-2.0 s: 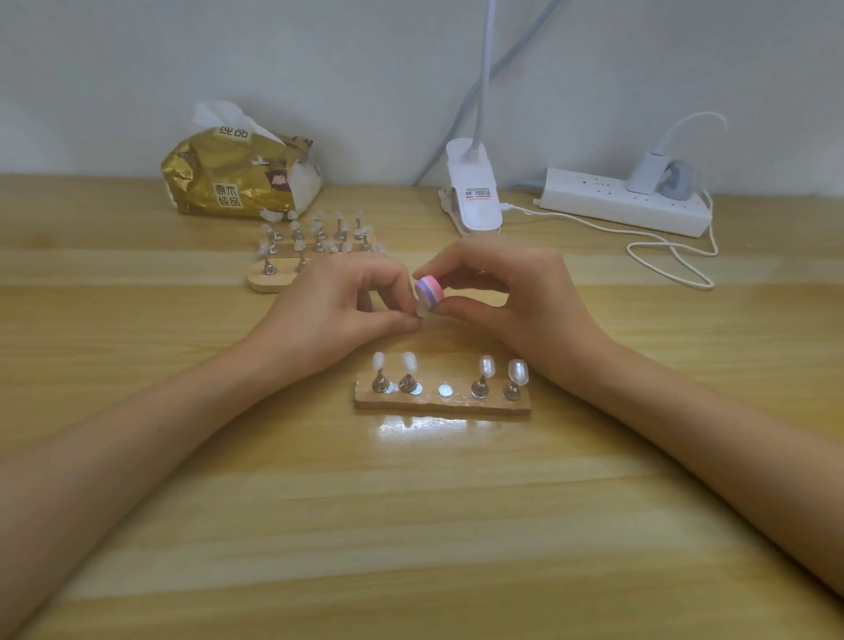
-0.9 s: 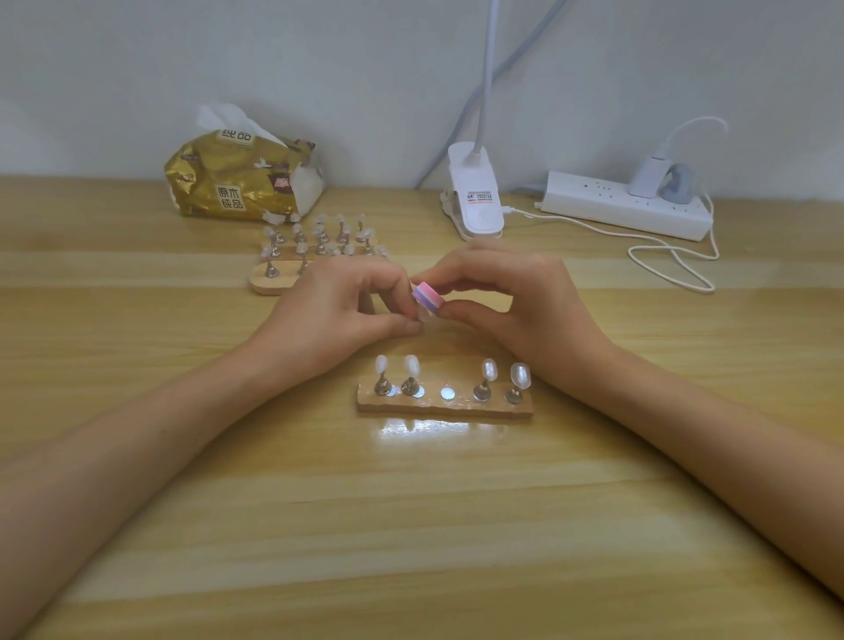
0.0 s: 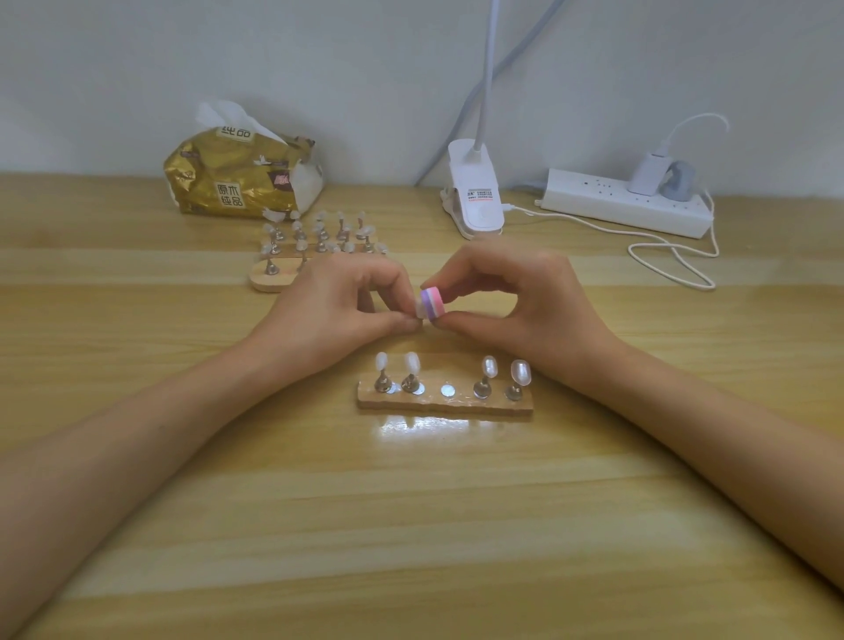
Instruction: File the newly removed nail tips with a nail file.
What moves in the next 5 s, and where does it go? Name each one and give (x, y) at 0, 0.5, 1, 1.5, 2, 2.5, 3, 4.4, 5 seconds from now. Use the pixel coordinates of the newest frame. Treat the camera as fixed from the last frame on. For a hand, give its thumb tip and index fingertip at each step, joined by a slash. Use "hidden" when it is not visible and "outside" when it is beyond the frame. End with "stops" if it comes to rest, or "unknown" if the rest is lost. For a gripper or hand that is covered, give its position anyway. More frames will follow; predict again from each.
pink and purple nail buffer: (433, 302) (436, 303) (450, 275) (439, 286) (443, 298) (461, 264) (455, 272) stops
pale nail tip on metal stand: (419, 310) (420, 310) (404, 283) (424, 310) (426, 319) (408, 256) (438, 372) (436, 381) (436, 381)
pearly nail tip on metal stand: (487, 376) (487, 376) (487, 376) (487, 376) (487, 376) (487, 376) (487, 376) (481, 381) (424, 299)
left hand: (420, 326)/(416, 320) (419, 326)/(412, 320) (417, 287)/(425, 299) (417, 325)/(424, 315) (419, 321)/(420, 315) (422, 275)/(409, 267) (452, 379)/(449, 377) (488, 392)/(477, 379) (425, 304)/(426, 298)
right hand: (435, 313)/(441, 296) (432, 317)/(448, 303) (445, 297)/(451, 276) (438, 291)/(442, 285) (439, 305)/(445, 302) (458, 286)/(459, 264) (455, 290)/(454, 267) (453, 292)/(453, 267) (456, 292)/(459, 269)

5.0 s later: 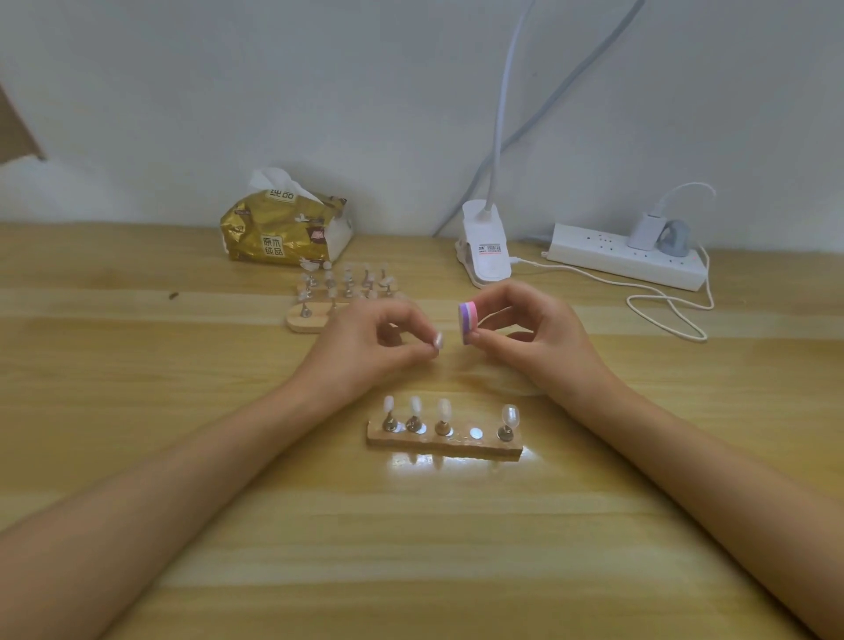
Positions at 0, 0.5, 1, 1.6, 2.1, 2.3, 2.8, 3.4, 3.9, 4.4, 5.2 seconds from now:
pink and purple nail buffer: (468, 321) (456, 332) (450, 337) (451, 337) (451, 343) (453, 344) (453, 341) (453, 339) (459, 328) (470, 318) (452, 340)
pearly nail tip on metal stand: (437, 343) (445, 353) (447, 355) (445, 354) (443, 354) (445, 352) (444, 351) (444, 348) (447, 351) (453, 355) (445, 356)
left hand: (437, 348)/(438, 343) (445, 364)/(438, 358) (445, 364)/(438, 358) (444, 364)/(437, 358) (444, 364)/(434, 357) (444, 363)/(434, 357) (444, 364)/(436, 357) (440, 363)/(435, 358) (454, 368)/(445, 360) (445, 363)/(439, 356) (443, 372)/(439, 364)
right hand: (464, 338)/(468, 319) (457, 350)/(460, 334) (456, 350)/(452, 335) (456, 346)/(457, 337) (451, 348)/(455, 341) (452, 349)/(457, 343) (452, 350)/(459, 344) (454, 350)/(463, 341) (455, 340)/(465, 326) (462, 336)/(470, 311) (455, 356)/(456, 340)

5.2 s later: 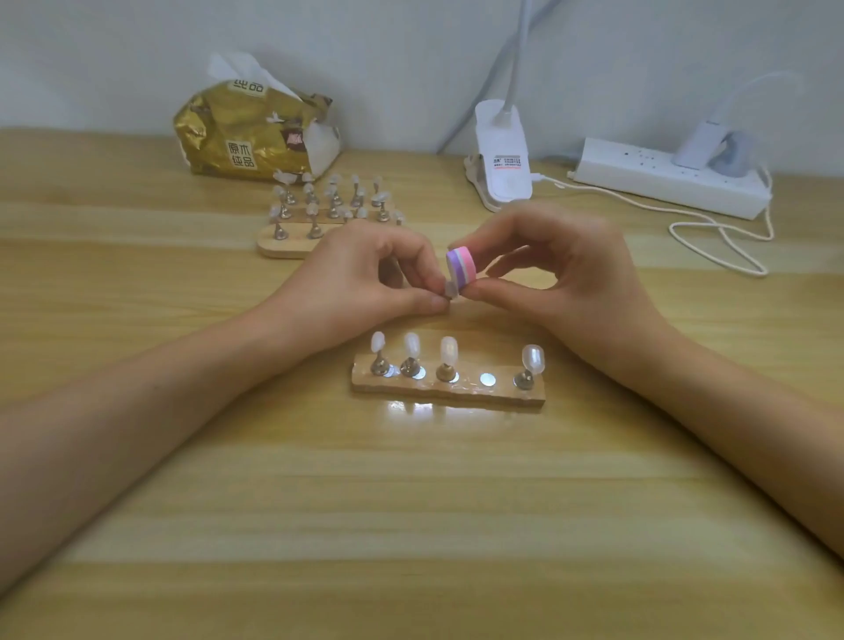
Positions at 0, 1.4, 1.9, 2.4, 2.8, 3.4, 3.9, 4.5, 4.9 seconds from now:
pink and purple nail buffer: (460, 267) (455, 279) (459, 280) (453, 276) (451, 278) (449, 282) (459, 279) stops

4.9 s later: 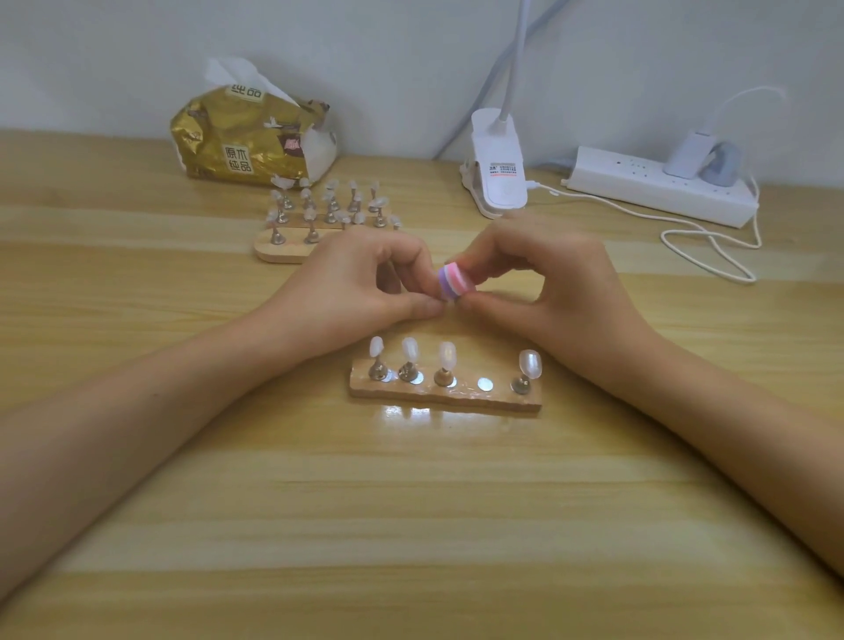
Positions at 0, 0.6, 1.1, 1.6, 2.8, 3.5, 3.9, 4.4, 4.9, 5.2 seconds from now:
pink and purple nail buffer: (455, 280) (454, 277) (519, 197) (449, 281) (453, 280) (453, 274) (457, 269) (445, 286) stops
pearly nail tip on metal stand: (446, 298) (450, 295) (438, 268) (439, 300) (446, 300) (445, 298) (443, 298) (443, 307) (442, 302) hidden
left hand: (445, 310)/(438, 303) (447, 313)/(441, 305) (463, 290)/(439, 272) (459, 319)/(432, 305) (455, 319)/(442, 307) (455, 319)/(441, 309) (457, 321)/(440, 309) (455, 322)/(439, 308) (455, 320)/(438, 308) (457, 315)/(434, 307)
right hand: (455, 286)/(463, 283) (461, 291)/(457, 273) (508, 221)/(515, 200) (452, 295)/(456, 278) (457, 291)/(455, 276) (459, 288)/(457, 272) (458, 285)/(461, 274) (454, 296)/(455, 278) (449, 293)/(454, 282) (450, 300)/(456, 288)

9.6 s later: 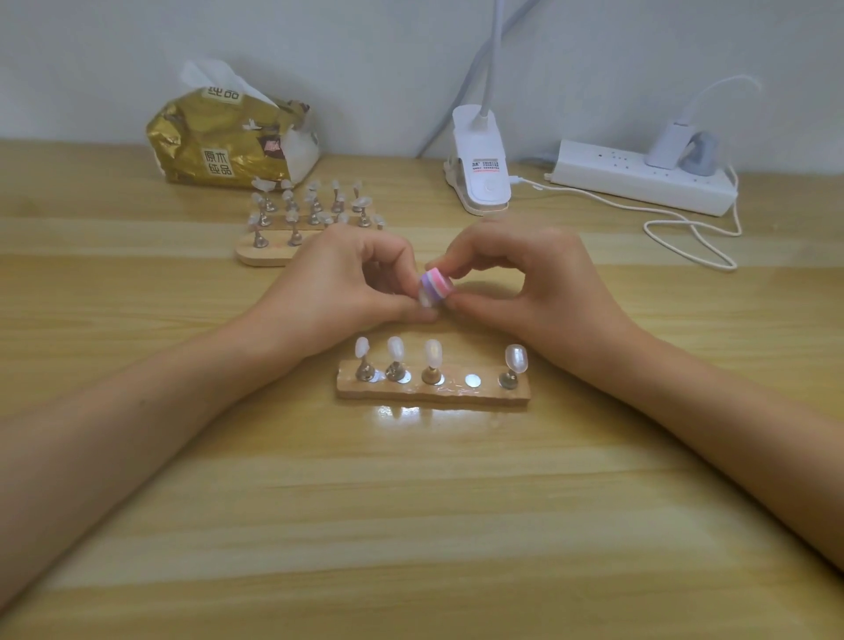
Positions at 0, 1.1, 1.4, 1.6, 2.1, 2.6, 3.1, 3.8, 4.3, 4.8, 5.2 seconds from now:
pink and purple nail buffer: (435, 284) (429, 279) (434, 279) (433, 278) (434, 285) (435, 286) (457, 249) (446, 268) (445, 271) (444, 284) (452, 270)
left hand: (441, 320)/(421, 307) (443, 318)/(422, 307) (442, 319)/(420, 306) (443, 318)/(422, 305) (441, 321)/(421, 306) (441, 320)/(421, 307) (441, 320)/(451, 308) (440, 321)/(433, 306) (438, 323)/(433, 308) (439, 319)/(432, 306) (442, 304)/(428, 291)
right hand: (439, 288)/(445, 284) (439, 293)/(436, 276) (442, 294)/(440, 277) (441, 293)/(441, 278) (442, 297)/(442, 283) (441, 297)/(444, 283) (455, 272)/(462, 250) (447, 295)/(451, 264) (445, 296)/(451, 270) (439, 299)/(452, 285) (450, 293)/(459, 272)

